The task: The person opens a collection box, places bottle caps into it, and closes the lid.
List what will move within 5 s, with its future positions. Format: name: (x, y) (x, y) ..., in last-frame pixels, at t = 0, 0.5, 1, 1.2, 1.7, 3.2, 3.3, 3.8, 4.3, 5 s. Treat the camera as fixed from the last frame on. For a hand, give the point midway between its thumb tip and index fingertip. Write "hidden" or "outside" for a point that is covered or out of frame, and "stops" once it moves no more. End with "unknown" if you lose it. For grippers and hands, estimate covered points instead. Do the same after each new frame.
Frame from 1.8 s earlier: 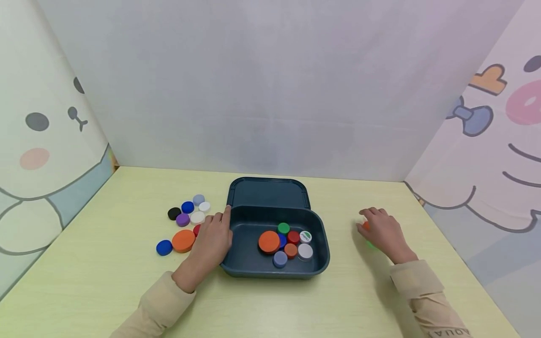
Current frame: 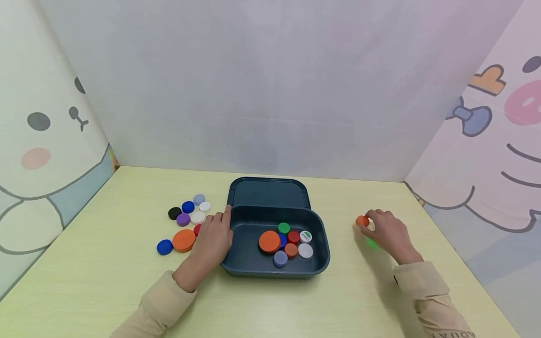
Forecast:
small orange bottle cap: (362, 222) (343, 216) (322, 220) (313, 225) (301, 242) (295, 263) stops
right hand: (368, 226) (349, 221) (327, 225) (317, 231) (303, 249) (299, 260) (299, 259) (311, 244) (338, 231) (372, 240)

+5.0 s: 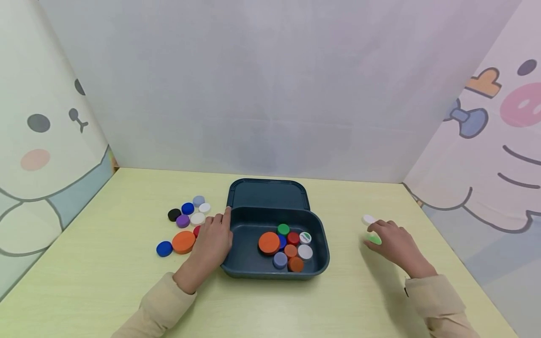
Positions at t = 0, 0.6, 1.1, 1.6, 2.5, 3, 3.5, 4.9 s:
light green bottle cap: (374, 240) (374, 242) (370, 239) (355, 229) (310, 226) (299, 231) (295, 230) (297, 227)
right hand: (371, 241) (378, 249) (375, 244) (360, 234) (312, 231) (299, 236) (297, 236) (312, 222)

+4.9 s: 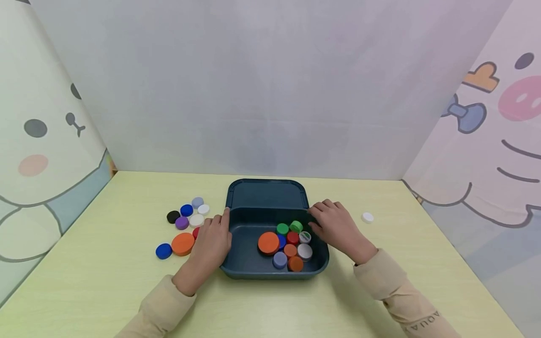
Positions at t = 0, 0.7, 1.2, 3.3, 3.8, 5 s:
white bottle cap: (368, 217) hidden hidden (331, 208) (303, 216) (279, 230)
right hand: (311, 221) (346, 213) (366, 216) (335, 213) (306, 221) (281, 235)

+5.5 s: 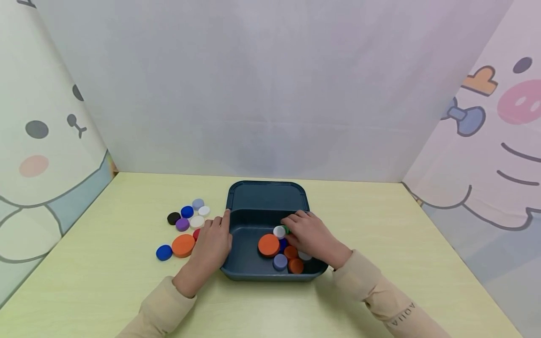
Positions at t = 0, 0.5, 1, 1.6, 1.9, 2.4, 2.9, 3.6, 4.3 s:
small orange bottle cap: hidden hidden hidden hidden (210, 241) (210, 241) (209, 240) (207, 236) (230, 218)
left hand: (229, 225) (229, 225) (226, 223) (216, 217) (204, 226) (205, 237) (206, 243) (203, 239) (226, 221)
right hand: (285, 234) (303, 226) (317, 227) stops

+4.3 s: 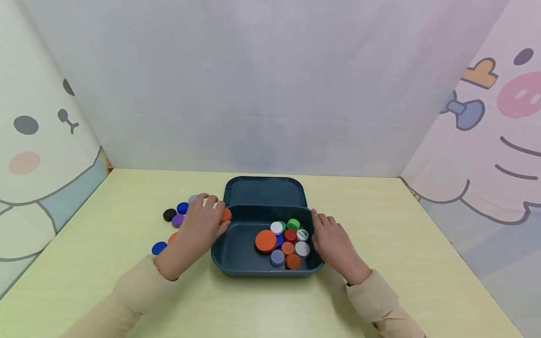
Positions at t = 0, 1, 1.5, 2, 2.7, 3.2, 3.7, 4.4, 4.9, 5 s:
small orange bottle cap: (226, 215) (251, 241) stops
white bottle cap: (211, 223) (211, 223) (211, 223) (211, 223) (211, 223) (211, 223) (213, 222) (213, 209) (233, 212) (239, 216)
left hand: (222, 218) (249, 246) (250, 244) (238, 220) (209, 219) (208, 226) (207, 227) (206, 213) (228, 216) (234, 220)

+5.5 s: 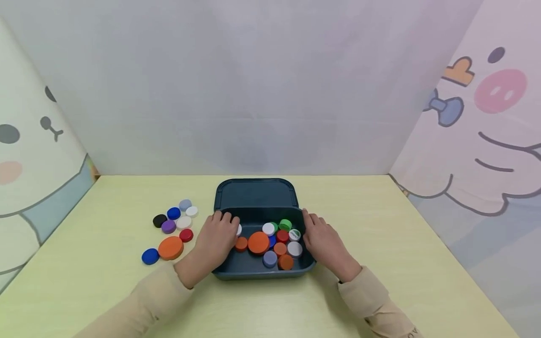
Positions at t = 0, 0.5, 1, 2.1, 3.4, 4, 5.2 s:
large orange bottle cap: (171, 247) (171, 247) (171, 247) (171, 247) (172, 249) (172, 252) (178, 235)
left hand: (233, 235) (229, 237) (230, 238) (172, 238) (166, 254) (166, 257) (175, 238)

